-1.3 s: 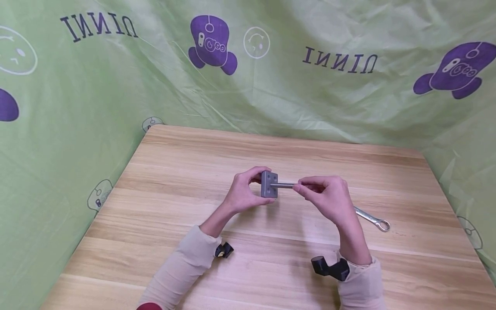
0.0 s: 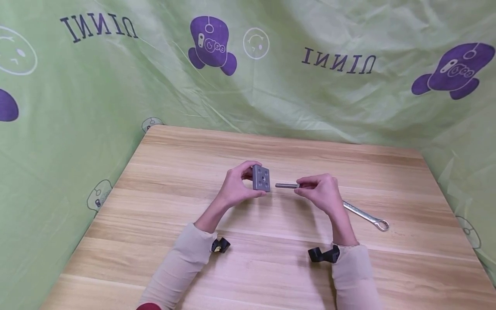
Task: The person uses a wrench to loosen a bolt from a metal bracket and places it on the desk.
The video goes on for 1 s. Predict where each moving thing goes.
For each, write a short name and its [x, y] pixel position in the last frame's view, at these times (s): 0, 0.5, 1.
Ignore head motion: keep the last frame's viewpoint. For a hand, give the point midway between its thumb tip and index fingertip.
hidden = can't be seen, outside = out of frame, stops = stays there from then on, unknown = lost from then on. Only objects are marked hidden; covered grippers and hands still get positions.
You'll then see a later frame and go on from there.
left hand: [263, 180] [261, 179] [252, 185]

